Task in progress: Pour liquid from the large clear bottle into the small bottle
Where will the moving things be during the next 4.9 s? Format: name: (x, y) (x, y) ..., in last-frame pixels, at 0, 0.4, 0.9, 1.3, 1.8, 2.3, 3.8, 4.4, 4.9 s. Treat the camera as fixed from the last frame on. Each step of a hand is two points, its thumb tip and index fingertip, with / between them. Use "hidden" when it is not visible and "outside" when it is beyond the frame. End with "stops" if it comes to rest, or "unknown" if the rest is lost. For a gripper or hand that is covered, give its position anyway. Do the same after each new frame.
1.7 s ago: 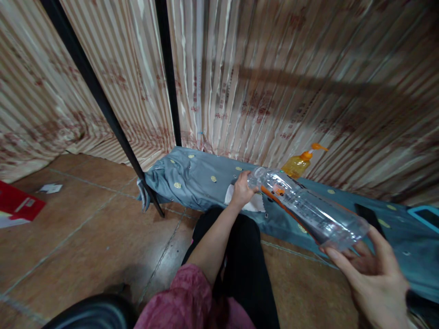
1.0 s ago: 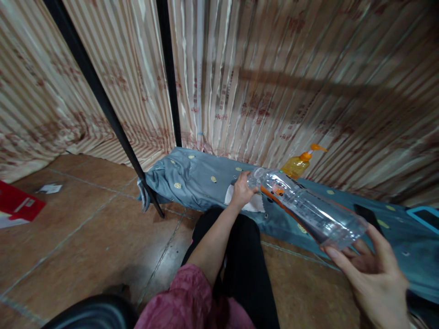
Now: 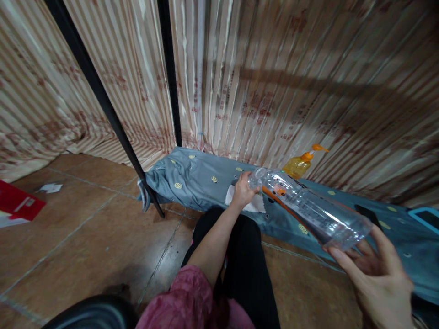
right hand: (324, 244)/(365, 217) (324, 245)/(365, 218) (325, 244)/(366, 218) (325, 246)/(366, 218) (322, 247)/(364, 221) (327, 243)/(364, 221) (328, 245)/(367, 221) (329, 242)/(373, 217) (331, 244)/(373, 222)

